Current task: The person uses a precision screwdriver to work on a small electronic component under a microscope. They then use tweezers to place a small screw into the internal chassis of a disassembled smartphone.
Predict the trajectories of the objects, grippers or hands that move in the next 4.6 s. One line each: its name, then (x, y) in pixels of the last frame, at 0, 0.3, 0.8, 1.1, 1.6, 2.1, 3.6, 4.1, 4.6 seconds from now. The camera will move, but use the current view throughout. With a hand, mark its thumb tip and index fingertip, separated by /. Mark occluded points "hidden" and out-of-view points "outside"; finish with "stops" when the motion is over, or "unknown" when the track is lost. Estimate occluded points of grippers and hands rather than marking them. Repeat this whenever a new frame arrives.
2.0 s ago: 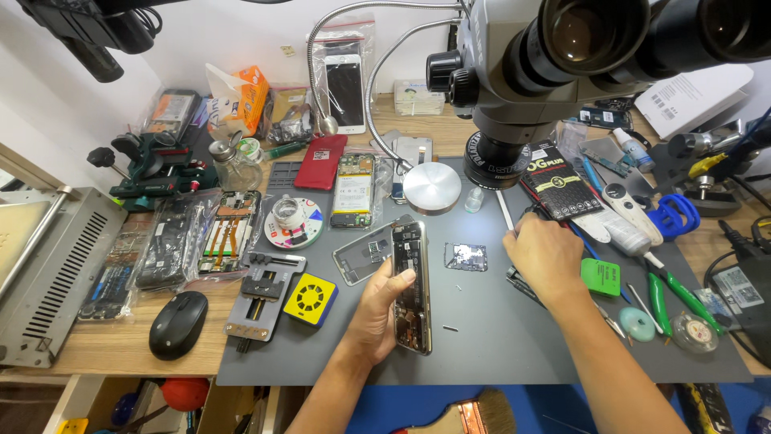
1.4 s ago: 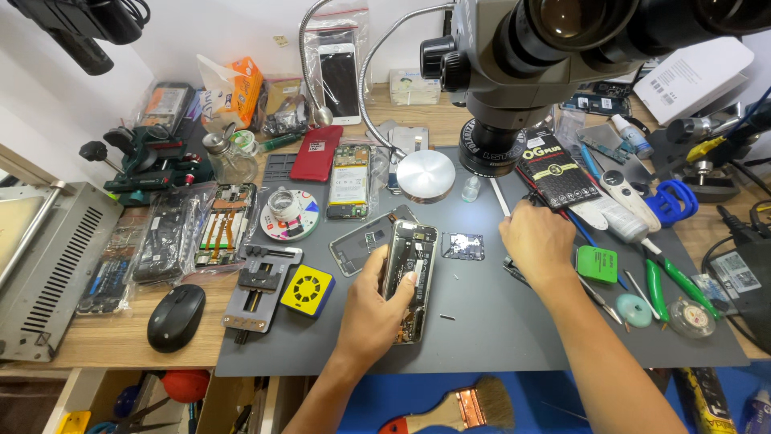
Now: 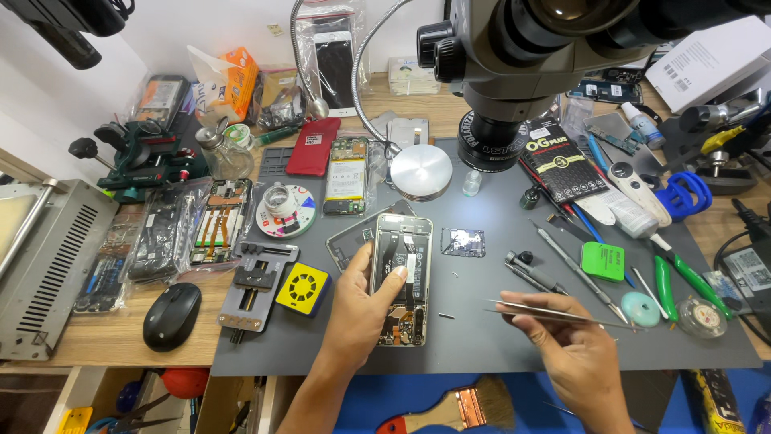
straight steel tweezers: (559, 316) (515, 334) (516, 330) (510, 334) (498, 337) (493, 336) (491, 339) (506, 334) (541, 327)
left hand: (403, 268)/(405, 244) (404, 269)/(406, 245) (394, 278)/(383, 266) stops
right hand: (517, 318)/(513, 302) (479, 329)/(473, 312) (473, 322)/(484, 305) (468, 320)/(480, 307) (462, 321)/(472, 307) (460, 319)/(470, 306) (459, 321)/(464, 303) (468, 319)/(478, 296) (500, 311)/(494, 302)

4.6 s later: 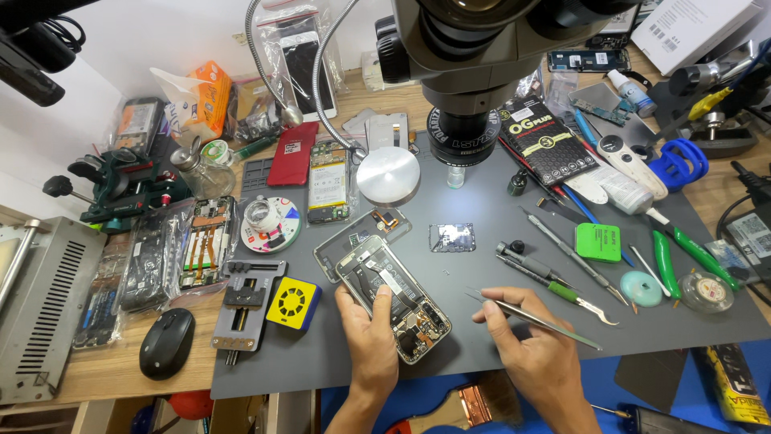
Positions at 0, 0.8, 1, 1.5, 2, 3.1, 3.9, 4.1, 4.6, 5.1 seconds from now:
opened smartphone chassis: (393, 299) (392, 297) (392, 297) (413, 322) (411, 314) (400, 300) (395, 296) stops
straight steel tweezers: (534, 321) (491, 341) (491, 341) (507, 320) (516, 318) (505, 319) (497, 340) (494, 341) stops
left hand: (380, 286)/(367, 274) (382, 289)/(370, 279) (382, 290)/(370, 279) (411, 311)/(409, 278) (405, 298)/(396, 270) (388, 288)/(374, 271) (383, 290)/(369, 275) stops
right hand: (491, 308)/(485, 298) (451, 325)/(450, 305) (450, 323)/(449, 304) (470, 306)/(464, 291) (478, 305)/(469, 291) (476, 309)/(470, 279) (463, 322)/(465, 310) (460, 323)/(464, 310) stops

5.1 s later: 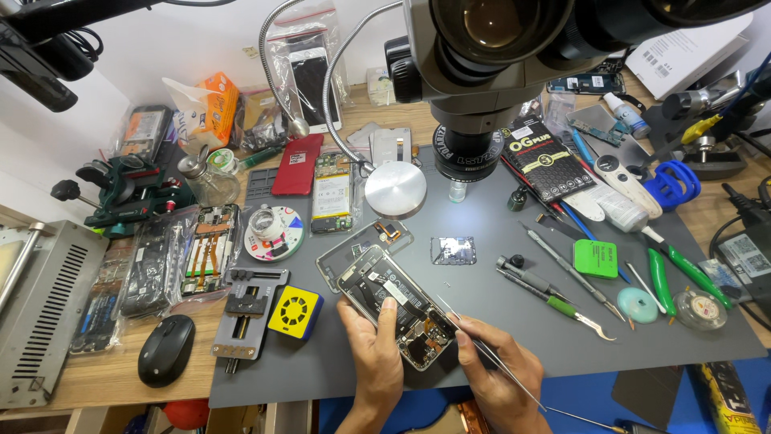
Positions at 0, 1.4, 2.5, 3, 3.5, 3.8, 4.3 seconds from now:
opened smartphone chassis: (396, 307) (388, 294) (379, 297) (380, 293) (381, 303) stops
straight steel tweezers: (492, 354) (505, 328) (493, 294) (545, 294) (540, 318) stops
tiny metal side-button piece: hidden (443, 326) (443, 326) (443, 326) (443, 326) (445, 308) (448, 280)
left hand: (386, 300)/(371, 289) (380, 293)/(348, 275) (372, 297)/(344, 277) (370, 289)/(338, 266) (370, 295)/(351, 268) (361, 290)/(346, 261) (366, 290)/(354, 262)
right hand: (460, 337)/(463, 324) (475, 318)/(476, 300) (465, 291)/(460, 282) (540, 292)/(519, 280) (475, 330)/(472, 317) (443, 319)/(445, 321) (450, 283)/(444, 271)

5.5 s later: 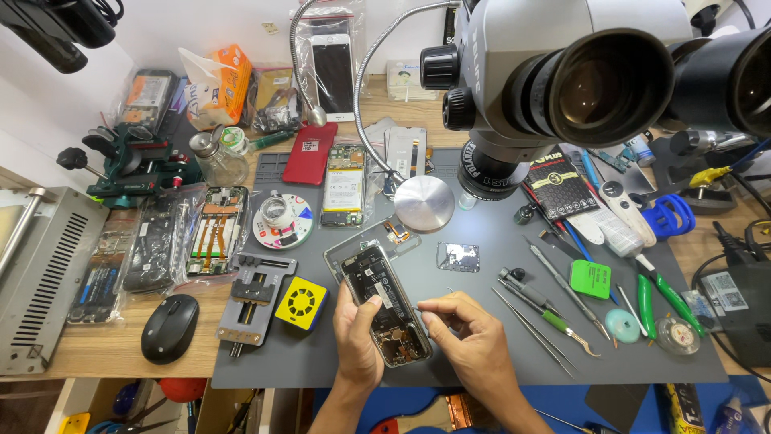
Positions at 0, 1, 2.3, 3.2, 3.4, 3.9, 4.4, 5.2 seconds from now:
tiny metal side-button piece: (418, 312) (423, 308) (420, 314) (426, 305) (433, 298) (436, 292) (446, 291) (434, 296)
right hand: (426, 317)/(418, 309) (429, 314)/(422, 309) (428, 317)/(415, 311) (430, 309)/(424, 316) (437, 302)/(431, 307) (442, 300)/(436, 290) (449, 296)/(447, 292) (441, 305)/(441, 298)

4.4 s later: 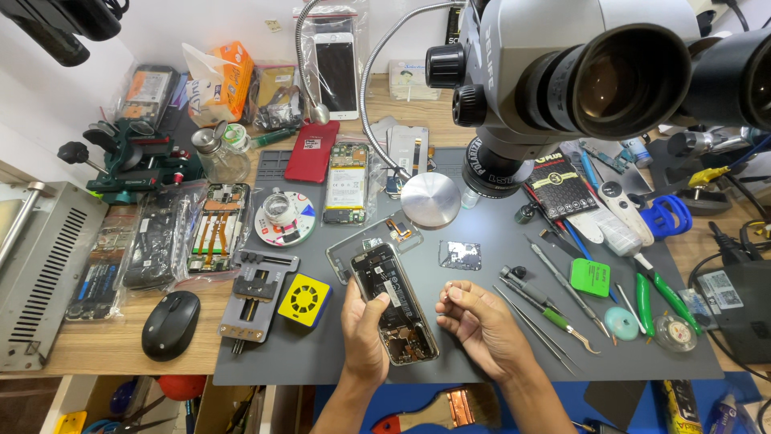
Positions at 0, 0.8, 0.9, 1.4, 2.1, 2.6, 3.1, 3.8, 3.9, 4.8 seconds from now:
tiny metal side-button piece: (448, 288) (437, 292) (436, 292) (434, 293) (429, 315) (426, 320) (428, 324) (427, 323) (427, 323) hidden
right hand: (451, 293)/(449, 289) (445, 301)/(444, 295) (445, 301)/(441, 295) (442, 302)/(437, 296) (437, 316)/(432, 307) (433, 323)/(426, 316) (433, 330)/(426, 322) (431, 331)/(426, 322) (431, 331)/(427, 327) (433, 333)/(423, 312)

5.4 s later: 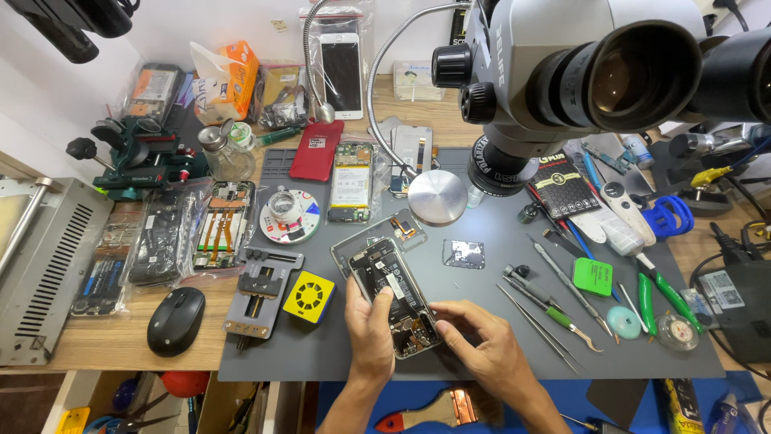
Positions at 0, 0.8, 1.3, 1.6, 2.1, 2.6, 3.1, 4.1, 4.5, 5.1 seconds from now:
opened smartphone chassis: (395, 299) (394, 295) (396, 297) (397, 296) (397, 297) (396, 297) (395, 299) (397, 299) (408, 270) (414, 266)
left hand: (386, 287)/(381, 262) (383, 286)/(377, 263) (389, 286)/(380, 260) (388, 287)/(379, 260) (389, 284)/(376, 256) (386, 285)/(364, 257) (385, 286)/(365, 258) (387, 285)/(371, 254) (406, 256)/(393, 219) (408, 254)/(388, 222)
right hand: (440, 328)/(428, 309) (446, 325)/(436, 315) (445, 321)/(434, 303) (444, 318)/(435, 297) (442, 316)/(433, 301) (438, 319)/(428, 304) (438, 321)/(429, 306) (439, 320)/(430, 306) (447, 283)/(439, 288) (448, 291)/(437, 286)

